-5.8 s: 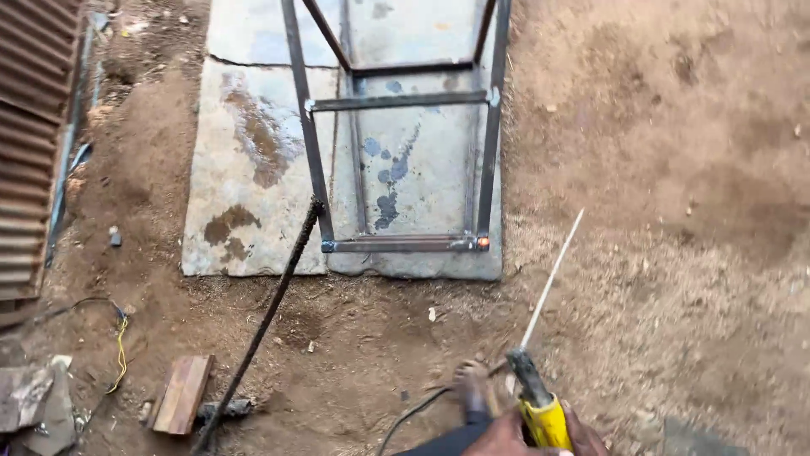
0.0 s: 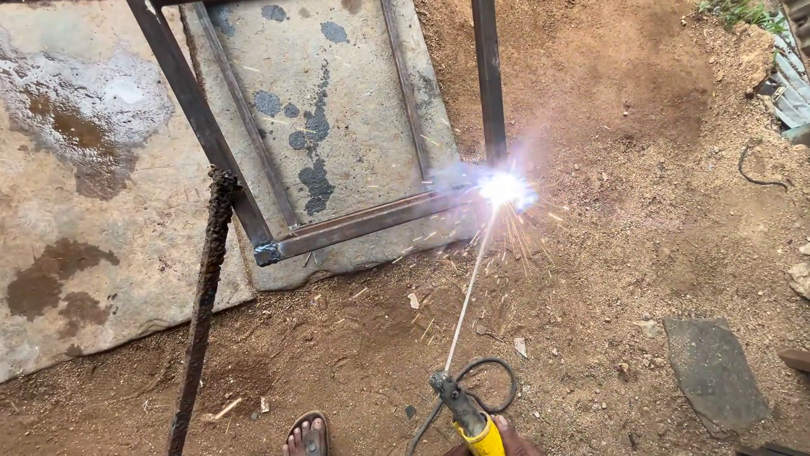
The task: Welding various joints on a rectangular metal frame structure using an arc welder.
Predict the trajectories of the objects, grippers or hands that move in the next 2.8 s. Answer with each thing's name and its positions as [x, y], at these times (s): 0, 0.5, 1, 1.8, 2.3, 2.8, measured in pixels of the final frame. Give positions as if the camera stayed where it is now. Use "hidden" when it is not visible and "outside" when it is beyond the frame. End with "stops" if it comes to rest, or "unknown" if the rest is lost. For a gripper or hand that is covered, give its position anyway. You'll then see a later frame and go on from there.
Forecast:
yellow electrode holder with welding rod: hidden hidden outside [469, 455] outside hidden

